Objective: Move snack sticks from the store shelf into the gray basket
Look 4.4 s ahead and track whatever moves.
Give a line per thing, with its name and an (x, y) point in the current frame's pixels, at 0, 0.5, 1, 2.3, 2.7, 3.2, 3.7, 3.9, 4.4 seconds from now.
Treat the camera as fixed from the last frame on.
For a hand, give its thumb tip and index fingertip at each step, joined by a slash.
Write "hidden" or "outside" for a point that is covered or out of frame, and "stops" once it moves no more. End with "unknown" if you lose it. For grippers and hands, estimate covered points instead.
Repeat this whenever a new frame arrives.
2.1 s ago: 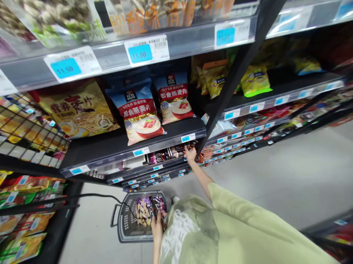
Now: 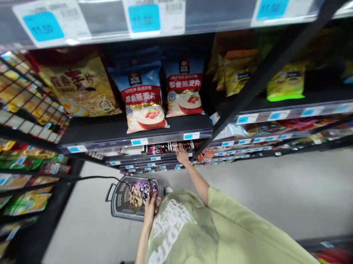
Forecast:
dark brown snack stick: (151, 191) (159, 195) (162, 182) (182, 147) hidden hidden hidden hidden hidden
left hand: (156, 192)/(157, 193) (154, 190)/(166, 192) (161, 193)/(160, 191) (163, 205)/(167, 202) (163, 210)/(166, 206) (155, 222)/(157, 216) (138, 224)/(136, 221) (137, 220)/(133, 221) (139, 213)/(132, 219)
right hand: (177, 151)/(175, 147) (163, 183)/(162, 183) (162, 182)/(162, 180) (180, 147)/(178, 145) (177, 163)/(176, 160) (169, 206)/(168, 207) (155, 210)/(154, 208) (151, 205)/(151, 201) (157, 196)/(156, 191)

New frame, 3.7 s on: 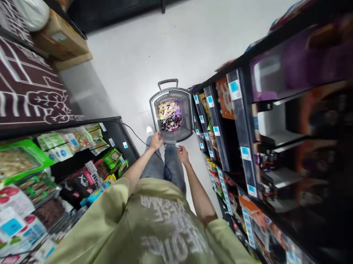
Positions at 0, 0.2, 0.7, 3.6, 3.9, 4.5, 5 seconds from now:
bunch of black and pink snack sticks: hidden hidden hidden (163, 167) (157, 178) (156, 183) (153, 187)
left hand: (162, 139)/(161, 133) (159, 129)/(155, 123) (160, 121)/(153, 116) (144, 173)/(151, 153) (140, 187)/(147, 169) (133, 190)/(140, 171) (130, 185)/(136, 175)
right hand: (178, 150)/(177, 147) (175, 137)/(176, 134) (175, 129)/(178, 126) unknown

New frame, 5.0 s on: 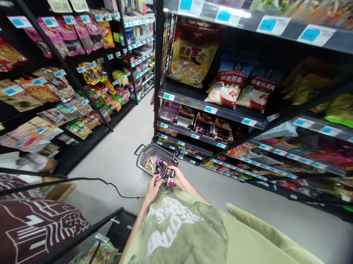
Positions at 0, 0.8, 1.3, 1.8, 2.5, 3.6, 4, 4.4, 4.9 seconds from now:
bunch of black and pink snack sticks: (172, 172) (173, 168) (172, 170) (172, 170) (168, 171) (213, 140) (207, 127) (202, 127) (204, 141)
left hand: (162, 179)/(162, 178) (161, 180)/(159, 172) (158, 176)/(160, 175) (157, 176)/(159, 175) (158, 176)/(157, 177) (179, 154)/(176, 156) (188, 154)/(187, 155) (192, 153)/(189, 155) (194, 148)/(191, 151)

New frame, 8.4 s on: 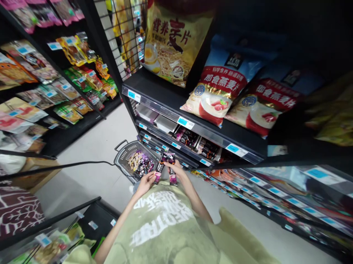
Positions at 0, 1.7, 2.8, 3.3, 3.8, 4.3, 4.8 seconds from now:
black and pink snack stick: hidden hidden (160, 168) (164, 168) (160, 160) (158, 162) (157, 162)
left hand: (156, 176)/(158, 172) (151, 172)/(152, 171) (159, 179)/(160, 178) (162, 185)/(160, 173) (153, 171)/(154, 168) (153, 171)/(153, 168) (148, 170)/(149, 169)

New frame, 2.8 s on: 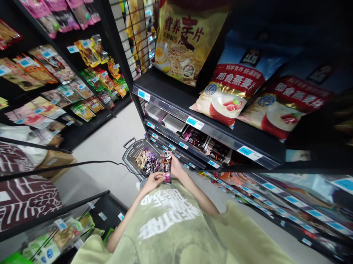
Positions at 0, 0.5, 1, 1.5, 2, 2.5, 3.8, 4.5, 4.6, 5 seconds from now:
black and pink snack stick: (167, 167) (171, 167) (167, 159) (165, 161) (164, 161) (161, 172) (188, 141) hidden hidden hidden
left hand: (166, 178)/(166, 177) (168, 184)/(166, 171) (160, 170)/(161, 167) (159, 170)/(159, 167) (155, 168)/(156, 167) (157, 170)/(158, 172) (157, 177)/(157, 176) (142, 192)/(144, 191) (139, 196)/(139, 196) unknown
right hand: (169, 151)/(164, 157) (172, 149)/(169, 156) (168, 156)/(168, 154) (167, 159)/(166, 154) (168, 157)/(171, 151) (163, 173)/(162, 172) (187, 142)/(185, 140) (165, 180)/(164, 179) (165, 177)/(164, 177) (157, 170)/(158, 168)

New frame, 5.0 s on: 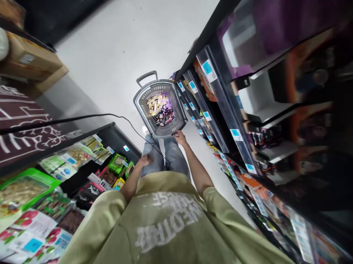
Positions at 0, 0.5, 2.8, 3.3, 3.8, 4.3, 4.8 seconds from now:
bunch of black and pink snack sticks: hidden hidden hidden (194, 167) (176, 192) (187, 208) (200, 225)
right hand: (174, 135)/(175, 131) (164, 126)/(171, 121) unknown

